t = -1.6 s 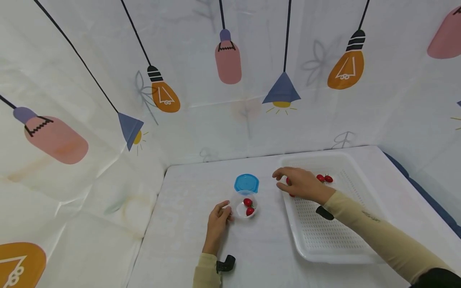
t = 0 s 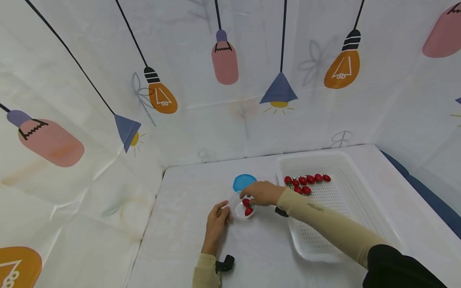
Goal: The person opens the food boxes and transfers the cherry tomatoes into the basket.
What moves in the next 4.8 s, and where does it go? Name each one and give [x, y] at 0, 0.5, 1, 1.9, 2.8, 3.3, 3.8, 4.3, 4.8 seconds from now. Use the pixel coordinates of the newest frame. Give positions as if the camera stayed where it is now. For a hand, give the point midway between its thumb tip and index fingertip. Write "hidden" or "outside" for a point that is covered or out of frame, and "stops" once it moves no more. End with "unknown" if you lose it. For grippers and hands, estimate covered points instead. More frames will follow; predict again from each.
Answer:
red cherry tomato: [246, 202] [246, 203] [246, 204] [246, 207] [244, 205] [246, 198] [257, 192] [273, 181] [290, 176]
right hand: [246, 205] [246, 207] [248, 209] [246, 212] [244, 209] [246, 202] [256, 195] [274, 185] [293, 180]

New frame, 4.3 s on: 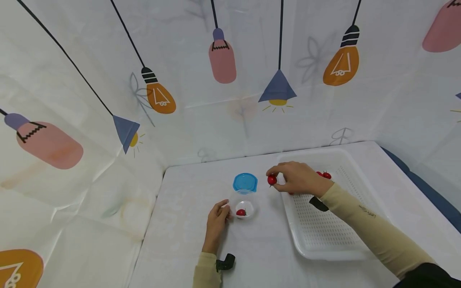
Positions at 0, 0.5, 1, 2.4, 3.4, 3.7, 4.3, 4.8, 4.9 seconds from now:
red cherry tomato: [272, 180] [289, 174] [305, 173] [314, 188] stops
right hand: [273, 183] [293, 178] [308, 177] [316, 191] [290, 167] [278, 170] [253, 172] [241, 181] [239, 182]

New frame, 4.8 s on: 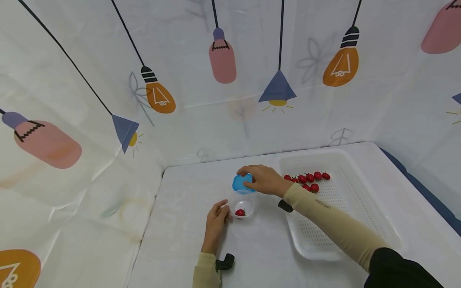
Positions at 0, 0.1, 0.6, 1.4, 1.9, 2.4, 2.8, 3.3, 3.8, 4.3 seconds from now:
red cherry tomato: [240, 212] [240, 212] [240, 212] [240, 212] [238, 213] [237, 206] [240, 194] [252, 181] [265, 172] [285, 166]
right hand: [241, 181] [239, 182] [237, 194] [240, 217] [239, 217] [237, 211] [241, 198] [252, 185] [265, 177] [287, 170]

